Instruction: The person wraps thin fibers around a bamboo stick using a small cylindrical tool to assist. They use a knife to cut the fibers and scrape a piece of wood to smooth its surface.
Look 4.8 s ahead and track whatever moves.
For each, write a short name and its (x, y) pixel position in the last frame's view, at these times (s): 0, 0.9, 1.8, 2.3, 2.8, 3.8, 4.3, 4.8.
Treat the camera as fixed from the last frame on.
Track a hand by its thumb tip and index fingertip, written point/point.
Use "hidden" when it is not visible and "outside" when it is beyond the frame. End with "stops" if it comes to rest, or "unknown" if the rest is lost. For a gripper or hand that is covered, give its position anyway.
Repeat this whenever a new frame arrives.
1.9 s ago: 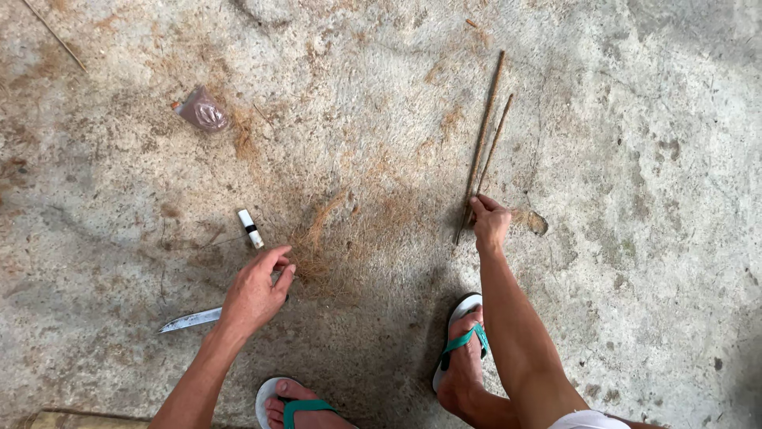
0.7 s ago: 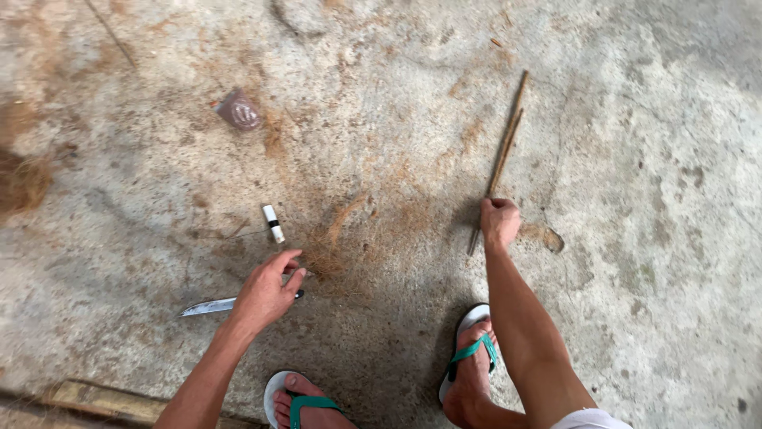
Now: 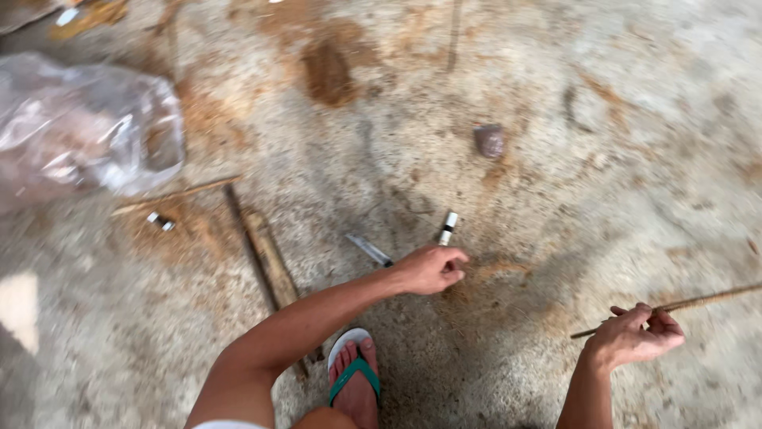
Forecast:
pair of thin fiber-wrapped sticks: (673, 306) (133, 233) (135, 315) (167, 298) (167, 298) (167, 298) hidden hidden
weathered greenish bamboo slat: (282, 280) (282, 280) (284, 274) (308, 232) (296, 223) stops
tan bamboo slat with a dark tip: (272, 280) (272, 280) (272, 280) (276, 278) (274, 259) (526, 117) (630, 134) (605, 197)
black-handled knife: (376, 254) (376, 254) (376, 254) (376, 254) (373, 261) (566, 254) (648, 310) (658, 333)
left hand: (459, 277)/(461, 263) (194, 256)/(200, 247) (174, 355)/(139, 353) (270, 277)/(256, 278) (266, 262)/(258, 253) (564, 156)/(571, 144) (713, 183)/(716, 174) (722, 263)/(727, 250)
right hand: (647, 314)/(654, 317) (333, 285)/(335, 276) (291, 297)/(283, 284) (312, 263)/(312, 250) (362, 276)/(363, 254) (566, 271)/(562, 269) (704, 325)/(695, 307) (749, 345)/(733, 342)

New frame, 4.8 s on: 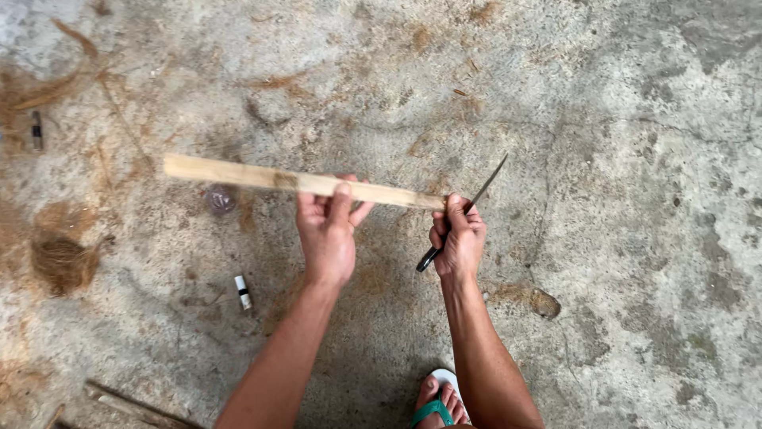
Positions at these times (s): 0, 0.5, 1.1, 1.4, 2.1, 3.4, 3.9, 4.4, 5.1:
tan bamboo slat with a dark tip: (306, 184) (384, 249) (435, 272) (433, 275) (435, 277) (435, 289) (433, 288) (425, 287) (414, 280)
black-handled knife: (466, 211) (488, 198) (519, 196) (513, 199) (520, 204) (522, 221) (498, 232) (503, 220) (489, 243)
left hand: (345, 189)/(340, 177) (390, 267)/(396, 251) (435, 279)/(451, 277) (434, 283)/(449, 277) (434, 286)/(447, 281) (436, 295)/(438, 303) (432, 295)/(439, 306) (428, 288)/(438, 293) (414, 280)/(426, 279)
right hand: (457, 196)/(451, 203) (479, 180)/(481, 168) (504, 179)/(492, 181) (495, 187)/(491, 174) (494, 191)/(488, 184) (496, 200)/(491, 211) (479, 219)/(471, 217) (480, 207)/(474, 208) (485, 253)/(487, 234)

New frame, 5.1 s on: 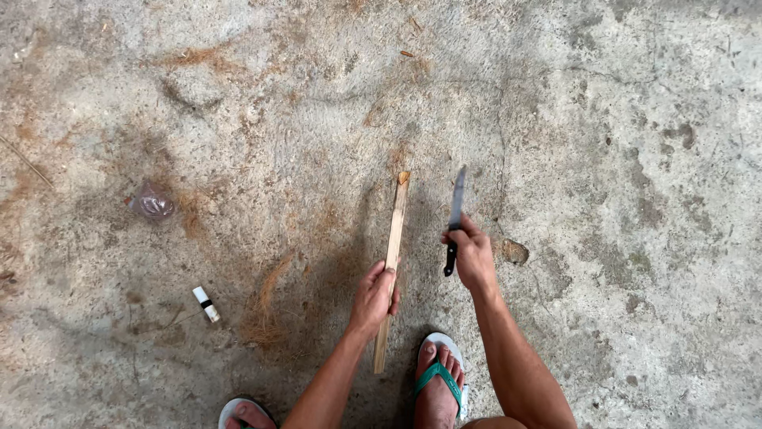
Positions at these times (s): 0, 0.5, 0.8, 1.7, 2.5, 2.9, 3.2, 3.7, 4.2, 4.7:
tan bamboo slat with a dark tip: (392, 271) (399, 266) (403, 271) (396, 278) (393, 274) (388, 272) (389, 263) (391, 265) (387, 258) (333, 182)
black-handled knife: (455, 222) (452, 214) (461, 188) (465, 184) (472, 178) (488, 181) (474, 188) (470, 193) (466, 210) (440, 256)
left hand: (391, 271)/(402, 267) (399, 274)/(409, 272) (403, 279)/(411, 269) (398, 281)/(408, 283) (394, 276)/(404, 285) (388, 276)/(394, 261) (393, 274)/(389, 251) (392, 276)/(388, 257) (391, 263)/(390, 248) (345, 192)/(342, 183)
right hand: (455, 233)/(454, 214) (442, 219)/(439, 211) (437, 196)/(441, 191) (441, 187)/(439, 186) (441, 184)/(443, 184) (466, 178)/(457, 173) (441, 189)/(442, 186) (446, 194)/(453, 195) (446, 208)/(440, 197) (408, 277)/(403, 260)

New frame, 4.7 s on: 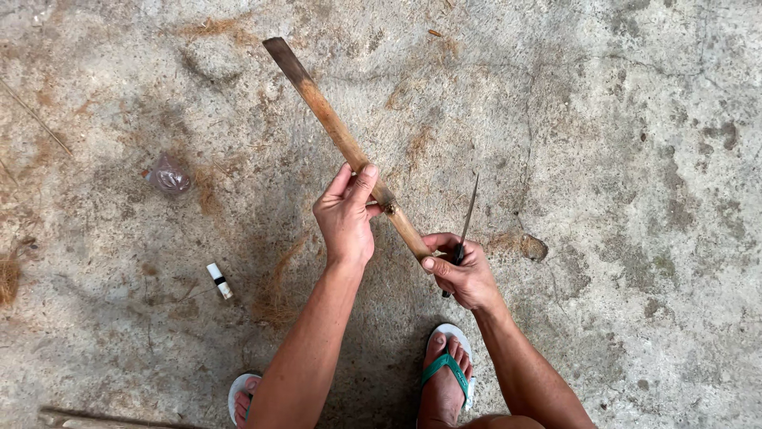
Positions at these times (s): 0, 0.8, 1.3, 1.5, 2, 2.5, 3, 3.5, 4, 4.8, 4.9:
tan bamboo slat with a dark tip: (356, 158) (430, 156) (461, 176) (469, 167) (467, 158) (465, 163) (458, 159) (463, 157) (452, 147) (443, 163) (457, 161)
black-handled knife: (461, 243) (480, 202) (481, 192) (448, 236) (452, 222) (475, 189) (476, 176) (467, 184) (435, 214) (472, 161) (458, 187)
left hand: (368, 170)/(365, 160) (412, 220)/(425, 220) (430, 246)/(442, 251) (439, 247)/(446, 253) (442, 248)/(449, 248) (442, 255)/(437, 253) (439, 253)/(428, 252) (441, 253)/(430, 254) (432, 238)/(430, 236) (431, 251)/(426, 250) (441, 249)/(436, 248)
right hand: (426, 262)/(422, 244) (465, 212)/(463, 194) (475, 201)/(478, 216) (454, 231)/(460, 240) (467, 204)/(469, 219) (478, 187)/(485, 203) (472, 178)/(483, 189) (476, 181)/(479, 200) (444, 203)/(450, 214) (474, 165)/(476, 182) (474, 178)/(479, 190)

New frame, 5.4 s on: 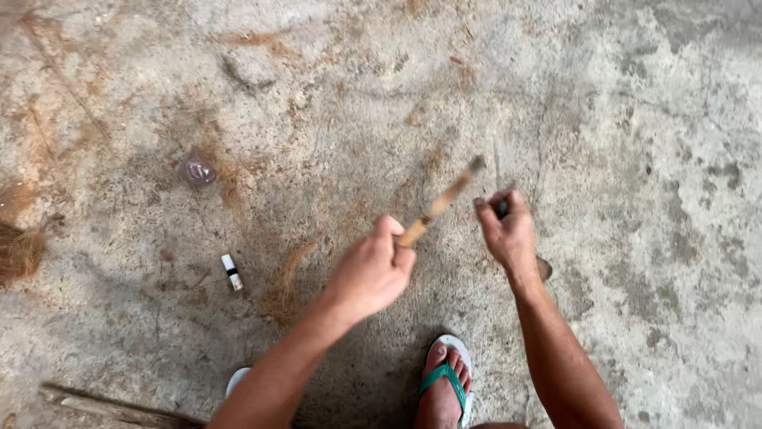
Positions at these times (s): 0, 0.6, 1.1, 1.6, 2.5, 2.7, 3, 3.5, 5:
black-handled knife: (501, 200) (398, 215) (392, 219) (409, 226) (383, 201) (408, 236) (397, 239) (396, 237) (396, 217)
left hand: (402, 246)/(395, 250) (362, 175)/(350, 162) (365, 170)/(348, 110) (373, 173)/(357, 112) (398, 186)/(346, 130) (395, 185)/(346, 127) (379, 178)/(332, 127) (357, 178)/(314, 136) (366, 181)/(307, 127)
right hand: (481, 203)/(491, 207) (403, 246)/(407, 207) (393, 242)/(388, 216) (416, 252)/(411, 221) (403, 249)/(404, 225) (413, 259)/(412, 228) (395, 255)/(392, 227) (399, 263)/(396, 234) (400, 233)/(397, 213)

